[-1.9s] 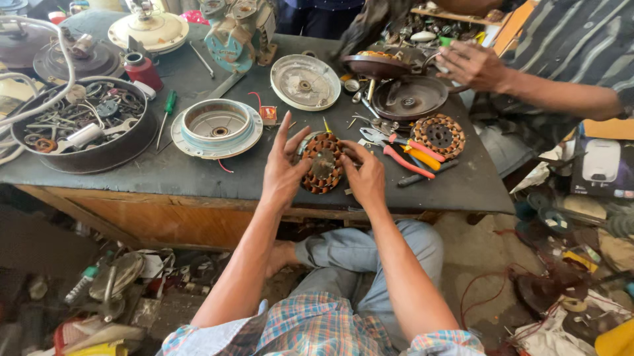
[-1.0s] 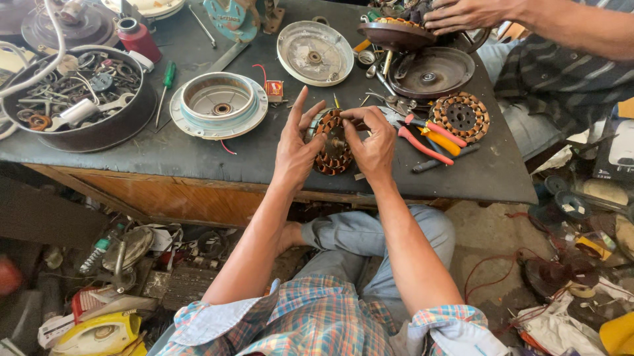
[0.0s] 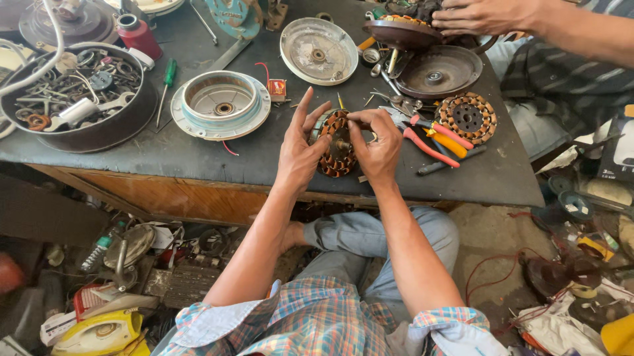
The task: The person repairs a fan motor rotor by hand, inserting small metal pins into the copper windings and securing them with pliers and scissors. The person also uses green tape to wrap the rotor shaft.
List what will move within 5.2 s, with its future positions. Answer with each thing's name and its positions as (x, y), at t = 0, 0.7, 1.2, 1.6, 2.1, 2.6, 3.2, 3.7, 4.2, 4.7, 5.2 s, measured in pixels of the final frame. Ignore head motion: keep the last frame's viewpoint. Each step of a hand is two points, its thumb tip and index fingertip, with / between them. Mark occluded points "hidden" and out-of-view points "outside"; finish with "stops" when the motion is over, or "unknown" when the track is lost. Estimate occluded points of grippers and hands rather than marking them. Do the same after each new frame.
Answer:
copper-wound fan motor rotor with shaft: (336, 143) (337, 143) (336, 142) (336, 144) (337, 144) (337, 142) (334, 141) (339, 141) (370, 153) (375, 174) (375, 174)
left hand: (329, 140)/(310, 88) (329, 140)/(311, 89) (329, 140)/(310, 88) (328, 141)/(310, 89) (328, 140)/(310, 90) (329, 140)/(307, 90) (329, 141)/(308, 95) (342, 148)/(308, 96) (372, 176)/(345, 113) (390, 209)/(392, 165) (392, 204)/(392, 173)
right hand: (353, 122)/(353, 116) (354, 126)/(353, 103) (355, 125)/(349, 100) (355, 127)/(348, 101) (348, 123)/(346, 99) (348, 121)/(352, 99) (348, 120)/(349, 97) (356, 128)/(359, 103) (389, 155)/(407, 137) (405, 182)/(421, 168) (402, 187)/(418, 173)

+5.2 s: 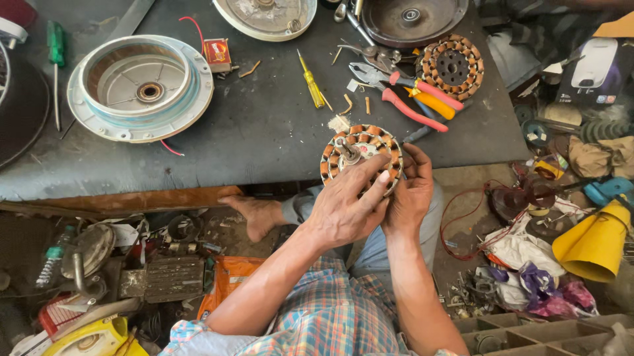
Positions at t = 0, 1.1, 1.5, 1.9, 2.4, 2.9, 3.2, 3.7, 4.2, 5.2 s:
copper-wound fan motor rotor with shaft: (361, 160) (315, 126) stops
left hand: (385, 196)/(389, 173) (297, 117)/(245, 73) (290, 121)/(254, 75) (291, 123)/(260, 77) stops
right hand: (391, 167)/(407, 147) (341, 108)/(349, 86) (339, 100)/(344, 72) (341, 104)/(343, 79) (349, 101)/(374, 63) (358, 109)/(366, 90) (337, 103)/(344, 93) (335, 104)/(335, 97) (338, 111)/(337, 102) (343, 108)/(341, 98)

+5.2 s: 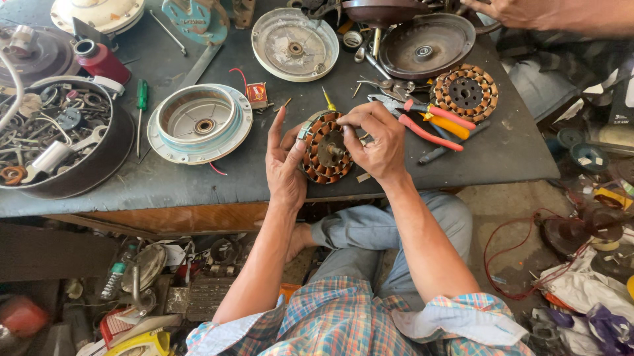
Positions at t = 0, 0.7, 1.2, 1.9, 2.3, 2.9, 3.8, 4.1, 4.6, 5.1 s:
left hand: (304, 143)/(283, 109) (305, 143)/(284, 109) (305, 143)/(284, 108) (305, 145)/(284, 109) (303, 128)/(300, 98) (317, 117)/(314, 87) stops
right hand: (347, 128)/(342, 119) (346, 126)/(341, 119) (341, 124)/(342, 106) (335, 126)/(333, 105) (332, 126)/(328, 103) (338, 123)/(334, 97) (340, 117)/(333, 88) (340, 118)/(334, 88) (341, 120)/(339, 98) (343, 122)/(344, 113)

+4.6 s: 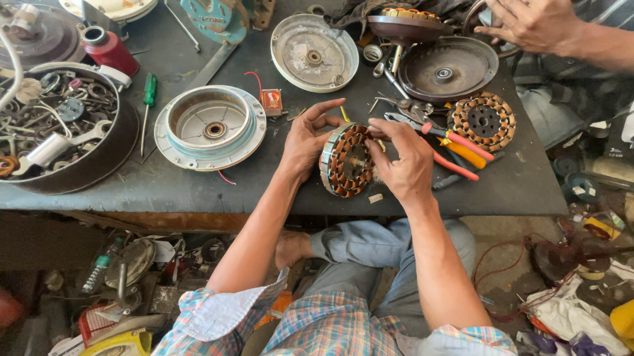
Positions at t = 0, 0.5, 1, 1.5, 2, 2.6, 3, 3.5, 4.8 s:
copper-wound fan motor rotor with shaft: (347, 160) (348, 160) (348, 160) (346, 162) (347, 163) (346, 163) (345, 163) (345, 164) (367, 192)
left hand: (346, 131)/(344, 100) (346, 131)/(343, 101) (346, 130)/(344, 101) (346, 132)/(344, 102) (348, 133)/(346, 105) (347, 138)/(345, 104) (347, 136)/(346, 104) (347, 137)/(346, 105) (330, 160)/(333, 130)
right hand: (370, 141)/(373, 120) (370, 142)/(373, 134) (368, 140)/(368, 133) (367, 142)/(364, 133) (367, 140)/(368, 121) (368, 143)/(363, 119) (366, 141)/(363, 121) (362, 144)/(364, 123) (386, 195)/(395, 175)

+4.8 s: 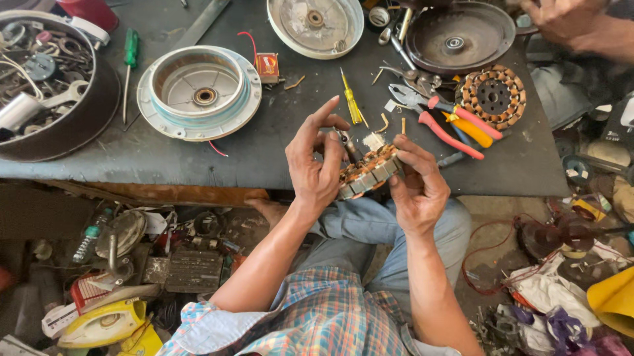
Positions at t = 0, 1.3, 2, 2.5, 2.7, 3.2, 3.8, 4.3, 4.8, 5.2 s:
copper-wound fan motor rotor with shaft: (369, 171) (379, 189) (381, 186) (357, 143) (350, 135) (342, 131) (343, 132) stops
left hand: (331, 134)/(335, 100) (376, 195)/(369, 146) (366, 183)/(365, 139) (334, 111)/(325, 70) (328, 99)/(327, 65) (314, 96)/(312, 67) (316, 95)/(315, 68) (316, 94)/(316, 69) stops
right hand: (390, 175)/(400, 153) (398, 204)/(418, 191) (400, 194)/(418, 182) (379, 141)/(391, 128) (369, 128)/(379, 114) (361, 114)/(368, 106) (361, 115)/(369, 106) (367, 116)/(375, 112) (364, 117)/(372, 108) (376, 109)/(377, 106)

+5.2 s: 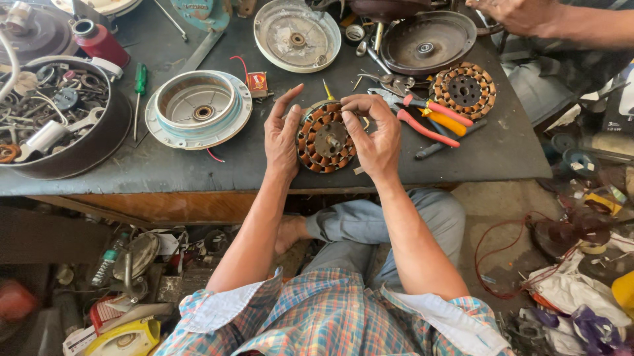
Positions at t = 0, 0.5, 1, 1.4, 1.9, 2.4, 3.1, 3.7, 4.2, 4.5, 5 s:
copper-wound fan motor rotor with shaft: (326, 136) (329, 136) (327, 138) (329, 139) (326, 138) (326, 138) (328, 138) (327, 139) (328, 138) (335, 141) (341, 142)
left hand: (299, 106)/(299, 87) (313, 120)/(303, 88) (308, 119)/(302, 91) (309, 120)/(305, 94) (307, 119)/(303, 94) (308, 119)/(304, 92) (310, 120)/(306, 93) (310, 120)/(306, 93) (312, 119)/(304, 90) (337, 131)/(329, 87) (361, 118)/(358, 112)
right hand: (344, 112)/(345, 110) (352, 112)/(351, 108) (357, 122)/(357, 110) (344, 114)/(346, 107) (346, 118)/(347, 113) (349, 116)/(348, 112) (354, 114)/(352, 110) (346, 118)/(348, 114) (354, 121)/(349, 107) (361, 123)/(361, 114) (371, 112)/(371, 108)

